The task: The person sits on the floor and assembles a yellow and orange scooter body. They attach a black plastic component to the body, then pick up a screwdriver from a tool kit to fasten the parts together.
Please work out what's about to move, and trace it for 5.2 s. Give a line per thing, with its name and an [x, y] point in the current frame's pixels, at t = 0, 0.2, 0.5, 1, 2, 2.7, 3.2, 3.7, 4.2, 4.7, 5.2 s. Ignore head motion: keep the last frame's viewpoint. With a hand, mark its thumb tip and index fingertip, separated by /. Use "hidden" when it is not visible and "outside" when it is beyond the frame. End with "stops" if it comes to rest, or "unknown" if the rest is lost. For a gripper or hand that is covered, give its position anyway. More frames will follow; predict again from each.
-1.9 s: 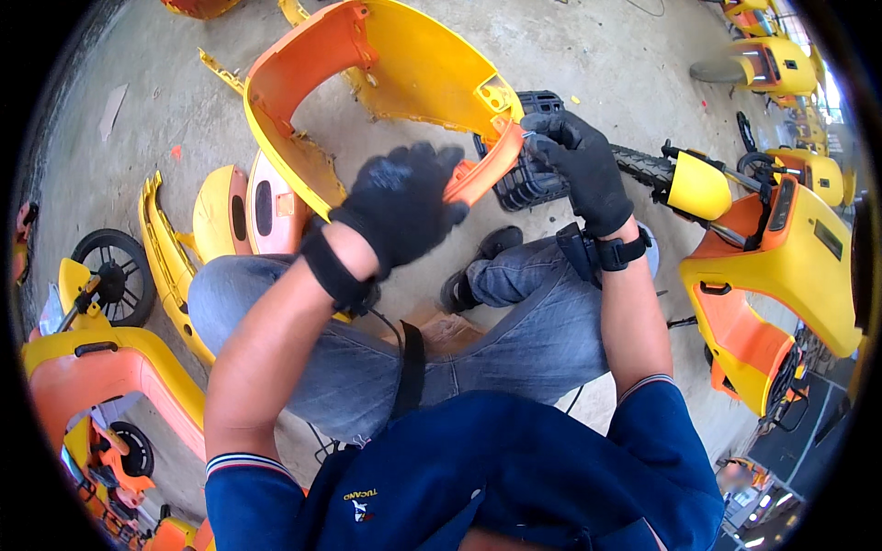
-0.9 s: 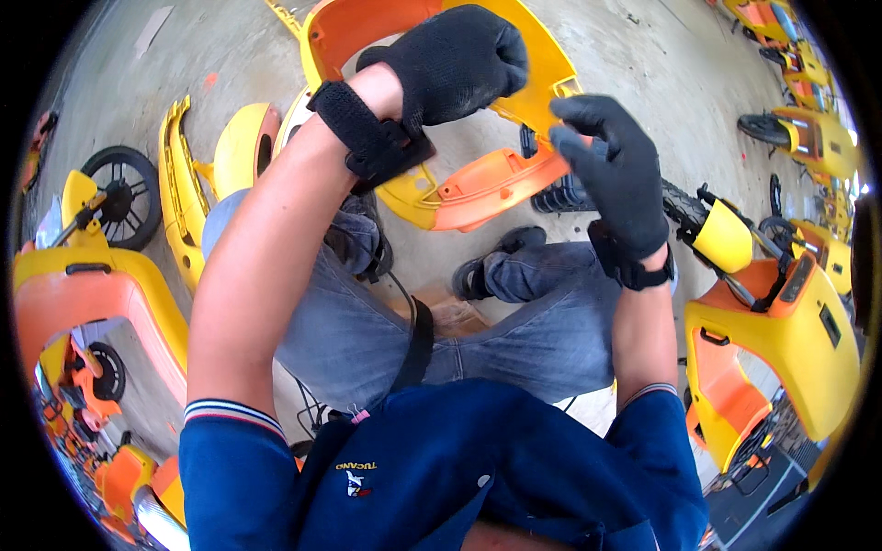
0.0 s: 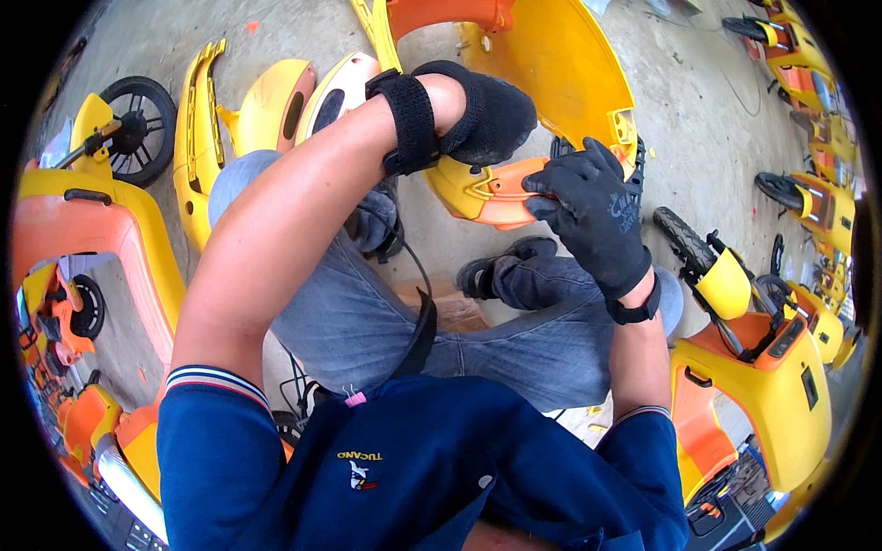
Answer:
yellow and orange scooter body shell: [510, 76] [506, 75] [511, 77] [506, 78] [517, 83] [520, 72] [521, 69] [525, 78] [519, 84] [509, 84] [499, 96]
left hand: [485, 148]/[498, 139] [486, 151]/[496, 139] [492, 153]/[499, 141] [501, 146]/[507, 134] [496, 118]/[501, 113] [510, 120]/[514, 114] [509, 130]/[514, 119] [508, 136]/[511, 125] [502, 139]/[499, 135] [495, 155]/[489, 149] [559, 142]/[551, 130]
right hand: [539, 205]/[538, 185] [536, 204]/[536, 185] [541, 201]/[541, 183] [546, 199]/[544, 177] [532, 201]/[537, 157] [519, 207]/[542, 157] [523, 208]/[546, 159] [522, 211]/[540, 171] [641, 154]/[653, 135] [628, 148]/[627, 133] [626, 162]/[624, 141]

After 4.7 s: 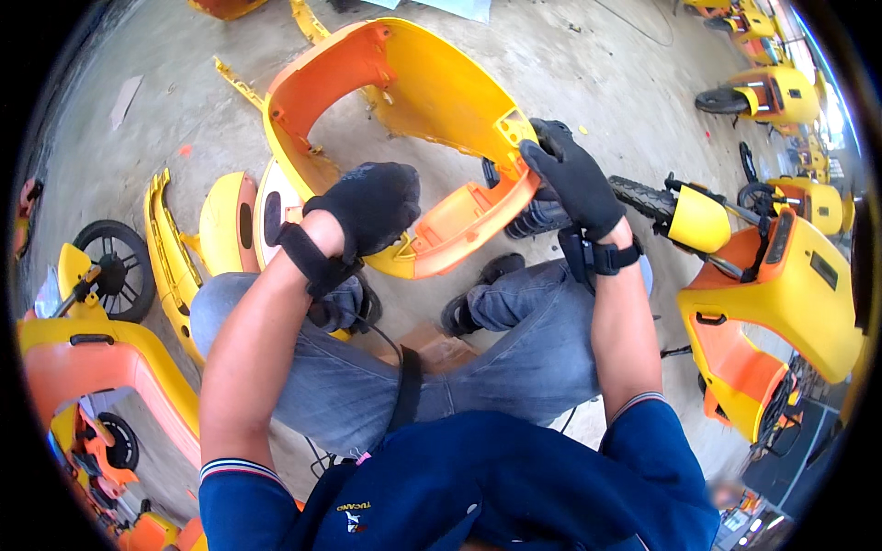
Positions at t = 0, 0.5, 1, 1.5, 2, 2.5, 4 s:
yellow and orange scooter body shell: [400, 141] [403, 150] [400, 149] [396, 151] [400, 162] [399, 162] [393, 152]
left hand: [409, 209]/[404, 205] [456, 175]/[446, 167] [504, 178]/[492, 171] [488, 188]/[488, 189] [486, 198]/[490, 194] [486, 192]/[490, 191] [490, 188]/[491, 192]
right hand: [530, 148]/[528, 133] [533, 162]/[529, 141] [534, 167]/[530, 150] [522, 175]/[520, 154] [516, 175]/[516, 153] [516, 173]/[518, 153] [516, 190]/[518, 148]

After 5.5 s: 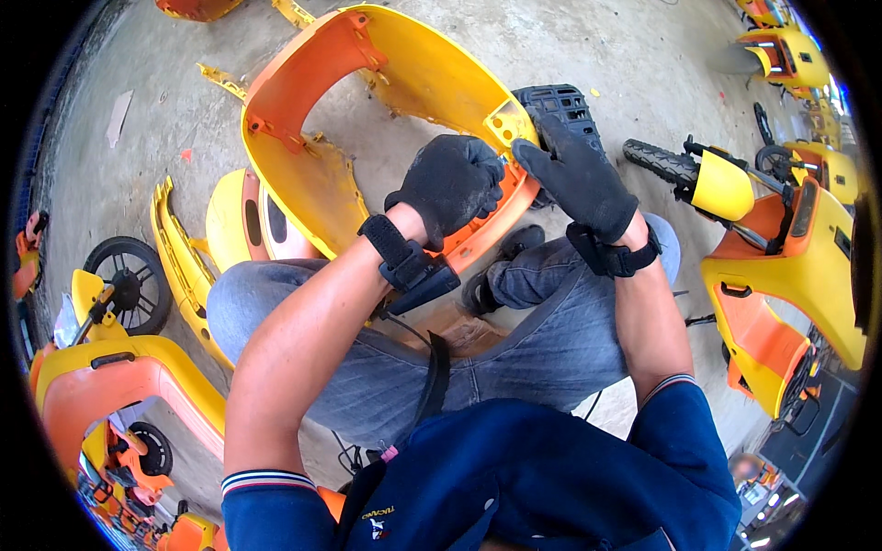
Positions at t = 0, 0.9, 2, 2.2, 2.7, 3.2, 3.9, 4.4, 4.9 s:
left hand: [497, 169]/[493, 180] [492, 168]/[482, 170] [490, 174]/[483, 168] [487, 181]/[481, 175] [493, 177]/[490, 179] [478, 162]/[472, 166] [488, 179]/[487, 169] stops
right hand: [524, 146]/[525, 119] [521, 144]/[525, 121] [519, 146]/[521, 129] [519, 148]/[522, 130] [517, 146]/[516, 133] [523, 142]/[518, 144] [518, 146]/[519, 153] [511, 159]/[508, 152] [517, 169]/[513, 142]

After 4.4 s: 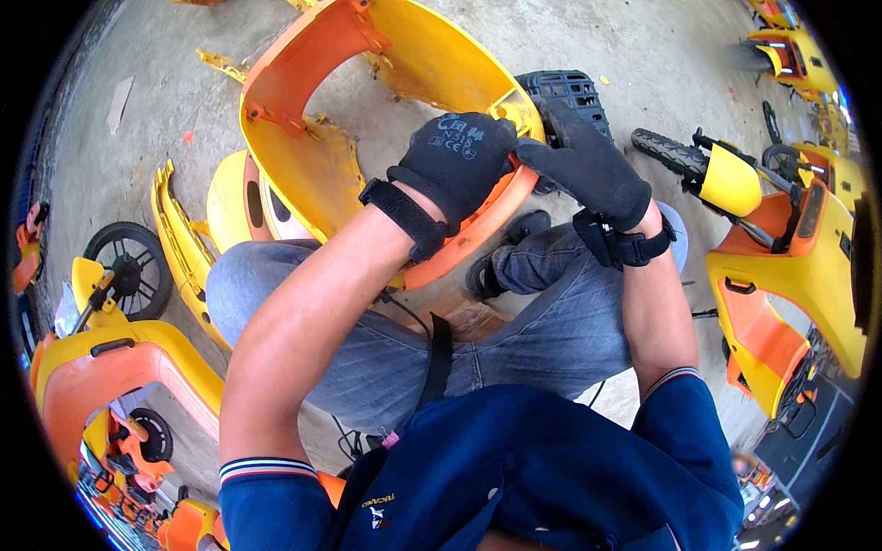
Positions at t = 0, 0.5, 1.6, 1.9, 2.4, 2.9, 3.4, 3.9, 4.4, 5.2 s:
yellow and orange scooter body shell: [389, 128] [391, 131] [396, 129] [392, 131] [391, 134] [391, 135] [385, 135] [391, 126] [393, 122] [401, 103]
left hand: [504, 157]/[498, 150] [503, 159]/[494, 150] [485, 145]/[484, 137] [499, 145]/[518, 99] [488, 148]/[514, 111] [494, 150]/[509, 128] [492, 147]/[503, 114] [506, 184]/[503, 111] [513, 172]/[505, 102] [480, 165]/[444, 88]
right hand: [522, 140]/[518, 133] [527, 150]/[523, 124] [533, 152]/[531, 123] [529, 153]/[527, 120] [525, 160]/[527, 115] [529, 164]/[522, 116] [521, 158]/[516, 124] [535, 151]/[528, 109] [545, 144]/[531, 119] [534, 167]/[534, 133]

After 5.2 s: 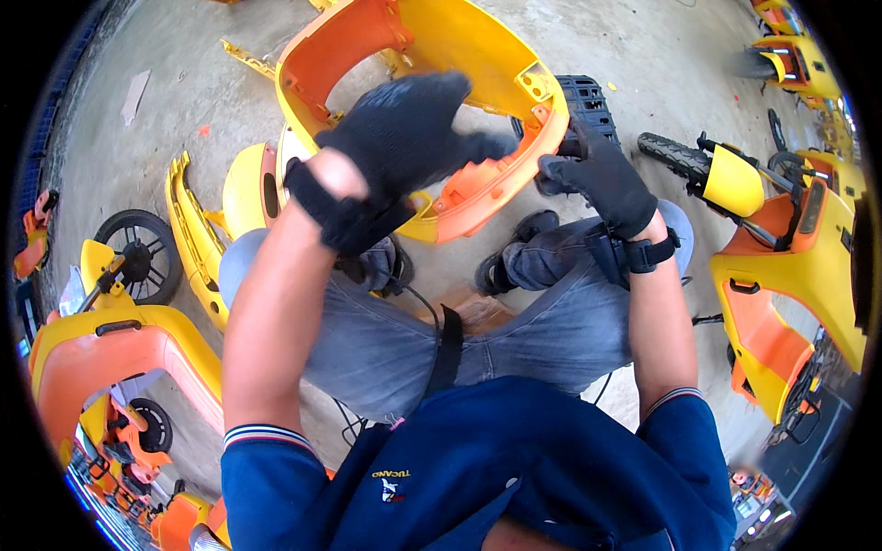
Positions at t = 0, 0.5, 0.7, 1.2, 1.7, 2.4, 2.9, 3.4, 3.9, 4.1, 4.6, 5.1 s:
yellow and orange scooter body shell: [420, 96] [425, 99] [430, 83] [457, 101] [445, 83] [443, 72] [465, 65] [449, 65] [435, 85] [437, 93] [434, 91] [449, 82]
left hand: [495, 151]/[462, 82] [455, 233]/[438, 178] [462, 212]/[455, 156] [502, 141]/[485, 98] [504, 174]/[486, 117] [490, 153]/[479, 120] [473, 164]/[463, 133] [489, 169]/[464, 138] [509, 188]/[491, 162] [506, 189]/[496, 166] [505, 186]/[490, 163] [480, 188]/[466, 132]
right hand: [544, 157]/[543, 127] [551, 142]/[547, 124] [560, 141]/[553, 128] [519, 202]/[508, 184] [465, 184]/[456, 171] [462, 184]/[453, 177] [532, 123]/[499, 117] [521, 132]/[507, 127] [542, 135]/[533, 120] [555, 125]/[540, 122] [544, 134]/[535, 116] [554, 126]/[547, 113]

